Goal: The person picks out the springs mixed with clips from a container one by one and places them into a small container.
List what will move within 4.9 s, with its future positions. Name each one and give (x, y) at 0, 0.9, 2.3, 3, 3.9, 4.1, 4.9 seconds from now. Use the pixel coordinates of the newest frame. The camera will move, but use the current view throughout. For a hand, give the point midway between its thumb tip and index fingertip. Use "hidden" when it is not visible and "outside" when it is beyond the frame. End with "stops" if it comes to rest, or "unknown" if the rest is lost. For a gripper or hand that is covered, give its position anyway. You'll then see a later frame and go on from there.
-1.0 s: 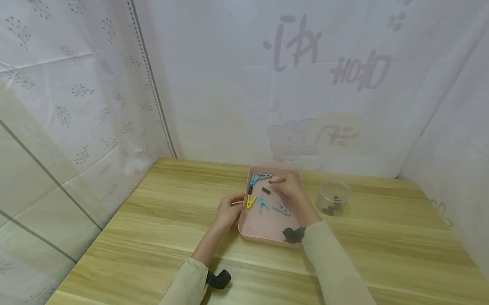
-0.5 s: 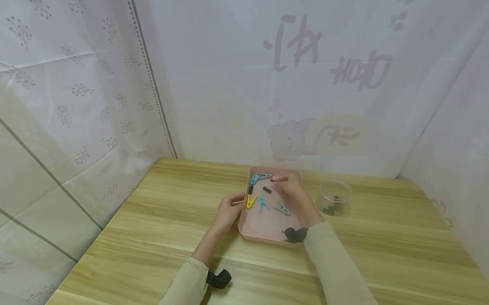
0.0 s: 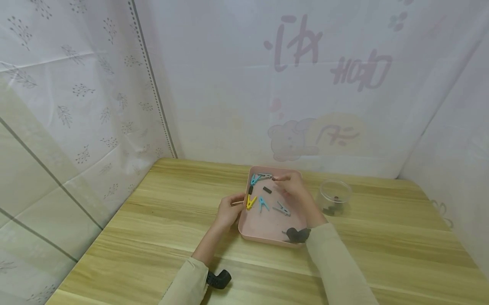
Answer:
small black spring: (274, 179) (276, 175) (282, 172) (287, 172) (295, 173) (297, 174) (305, 177)
right hand: (285, 182) (288, 177) (293, 174) (299, 175) (306, 176) (308, 176) (316, 180)

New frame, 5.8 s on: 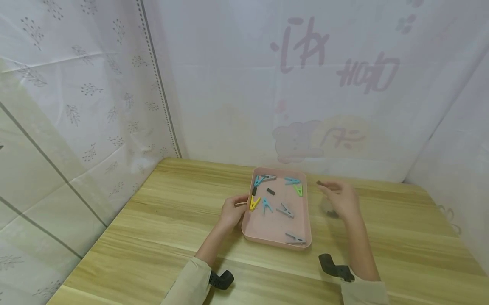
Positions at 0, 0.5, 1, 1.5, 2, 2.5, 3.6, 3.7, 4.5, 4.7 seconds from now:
small black spring: (319, 182) (325, 184) (331, 185) (342, 187) (342, 190) (339, 190) hidden hidden hidden hidden
right hand: (331, 186) (336, 187) (343, 188) (354, 191) (355, 194) (353, 194) (352, 190) (352, 190) (345, 187) (342, 187)

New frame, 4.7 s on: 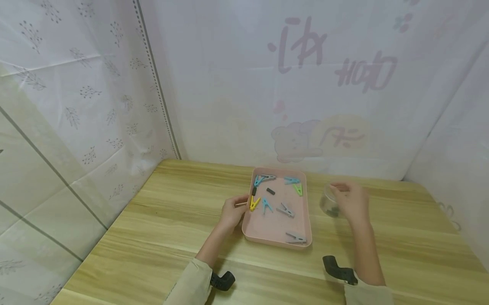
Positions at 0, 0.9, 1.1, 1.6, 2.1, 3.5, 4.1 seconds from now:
right hand: (341, 186) (331, 181) (329, 180) (322, 180) (313, 180) (291, 182) (284, 186)

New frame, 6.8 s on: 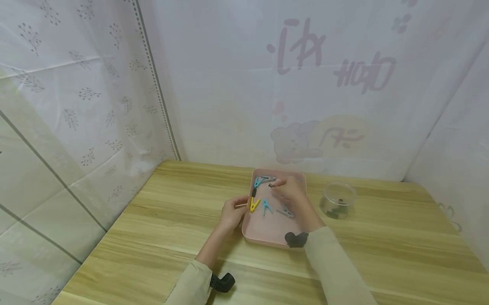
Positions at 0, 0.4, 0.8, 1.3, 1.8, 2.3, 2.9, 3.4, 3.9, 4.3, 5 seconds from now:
small black spring: (271, 185) (273, 184) (275, 183) (279, 182) (287, 182) (293, 184) (300, 188) (304, 191) (309, 187) (314, 181) (327, 182)
right hand: (283, 189) (284, 187) (287, 186) (291, 185) (297, 185) (303, 186) (310, 191) (315, 193) (319, 190) (325, 185) (338, 184)

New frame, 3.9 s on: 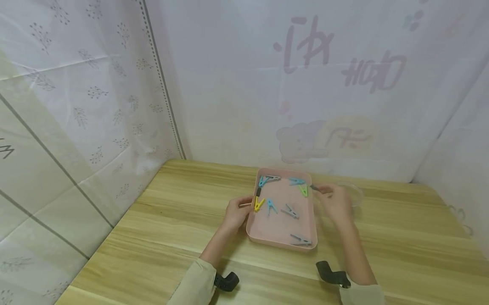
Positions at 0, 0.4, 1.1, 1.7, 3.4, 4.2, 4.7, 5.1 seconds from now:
small black spring: (314, 187) (319, 182) (333, 183) (344, 183) hidden hidden hidden hidden
right hand: (325, 191) (331, 186) (344, 185) (356, 186) (361, 190) (358, 186) (352, 187) (344, 183)

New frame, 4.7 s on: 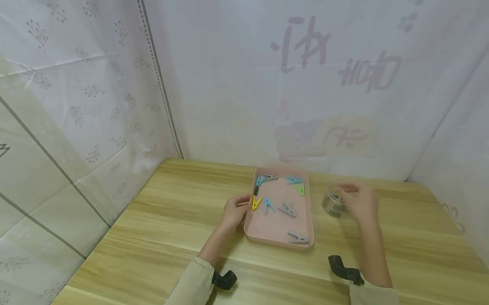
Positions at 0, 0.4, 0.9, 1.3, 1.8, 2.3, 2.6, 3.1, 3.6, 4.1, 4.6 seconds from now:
right hand: (348, 187) (340, 183) (325, 179) (315, 177) (303, 178) (291, 178) (285, 180) (277, 185) (272, 189) (267, 190) (266, 191)

